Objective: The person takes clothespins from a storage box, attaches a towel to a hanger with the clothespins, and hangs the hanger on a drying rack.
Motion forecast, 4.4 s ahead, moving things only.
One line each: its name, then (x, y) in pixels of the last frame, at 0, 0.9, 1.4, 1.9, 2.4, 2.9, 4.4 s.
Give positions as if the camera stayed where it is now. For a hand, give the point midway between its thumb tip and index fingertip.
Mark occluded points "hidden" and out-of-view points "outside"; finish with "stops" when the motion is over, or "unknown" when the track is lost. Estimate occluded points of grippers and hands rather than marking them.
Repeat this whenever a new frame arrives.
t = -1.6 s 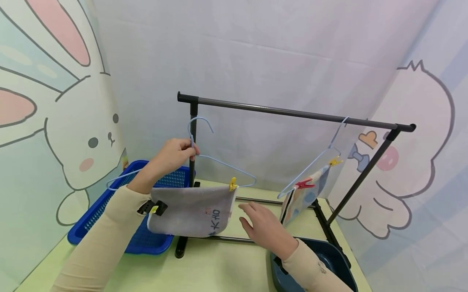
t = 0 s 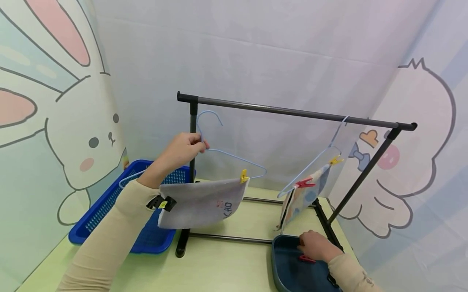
light blue hanger: (202, 154) (207, 154) (209, 154) (211, 155) (214, 158) stops
gray towel with lettering: (203, 204) (208, 204) (212, 207) (215, 206) (215, 207) (218, 206) (218, 204)
yellow clothespin: (244, 176) (250, 176) (253, 175) (254, 177) (255, 177) (255, 177) (257, 174)
red clothespin: (307, 259) (304, 258) (301, 259) (300, 260) (299, 259) (298, 262) (293, 255)
left hand: (202, 149) (210, 147) (212, 147) (214, 149) (217, 151) stops
right hand: (303, 254) (306, 263) (305, 265) (311, 268) (307, 267) (304, 267) (297, 260)

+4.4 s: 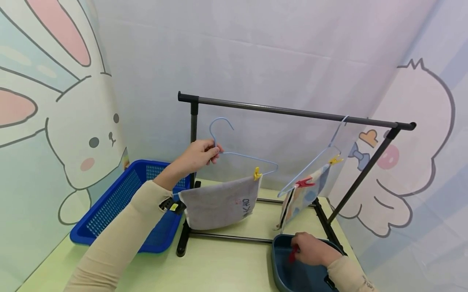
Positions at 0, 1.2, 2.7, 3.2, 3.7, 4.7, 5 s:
red clothespin: (293, 254) (269, 239) (237, 227) (230, 222) (221, 218) (213, 210) (210, 209)
right hand: (297, 259) (269, 243) (235, 235) (228, 230) (218, 224) (211, 215) (209, 214)

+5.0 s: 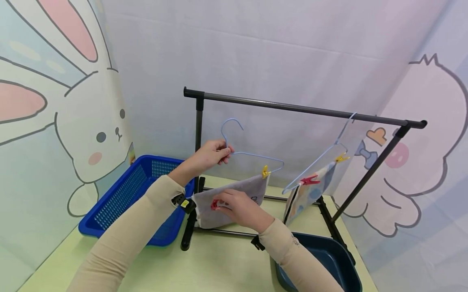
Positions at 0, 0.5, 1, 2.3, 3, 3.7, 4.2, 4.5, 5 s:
gray towel with lettering: (225, 201) (225, 203) (224, 206) (222, 209) (222, 211) (222, 211) (222, 213) (222, 213) (224, 207)
red clothespin: (214, 204) (213, 201) (212, 198) (204, 195) (202, 197) (202, 197) (204, 198) (203, 197) (199, 193)
right hand: (214, 210) (213, 207) (212, 203) (204, 198) (201, 200) (200, 201) (201, 203) (203, 202) (222, 196)

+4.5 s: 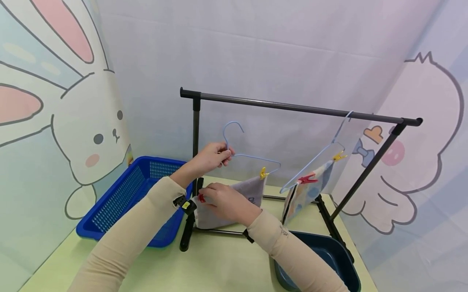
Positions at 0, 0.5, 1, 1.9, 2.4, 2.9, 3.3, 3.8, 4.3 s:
light blue hanger: (227, 160) (224, 159) (223, 160) (225, 161) (224, 158) (225, 151) (232, 142) (233, 134) hidden
gray towel with lettering: (220, 213) (222, 207) (223, 206) (224, 208) (220, 207) (220, 204) (224, 193) (225, 187) hidden
yellow clothespin: (263, 173) (260, 172) hidden hidden (258, 184) (258, 176) (264, 167) (265, 159) hidden
red clothespin: (201, 197) (197, 193) (193, 192) (192, 193) (188, 190) (187, 182) (195, 170) (196, 165) hidden
left hand: (232, 154) (230, 154) (228, 154) (229, 157) (228, 155) (227, 148) (223, 144) (224, 135) unknown
right hand: (201, 202) (220, 196) (234, 177) (243, 164) (242, 162) (241, 155) (247, 145) (249, 137) unknown

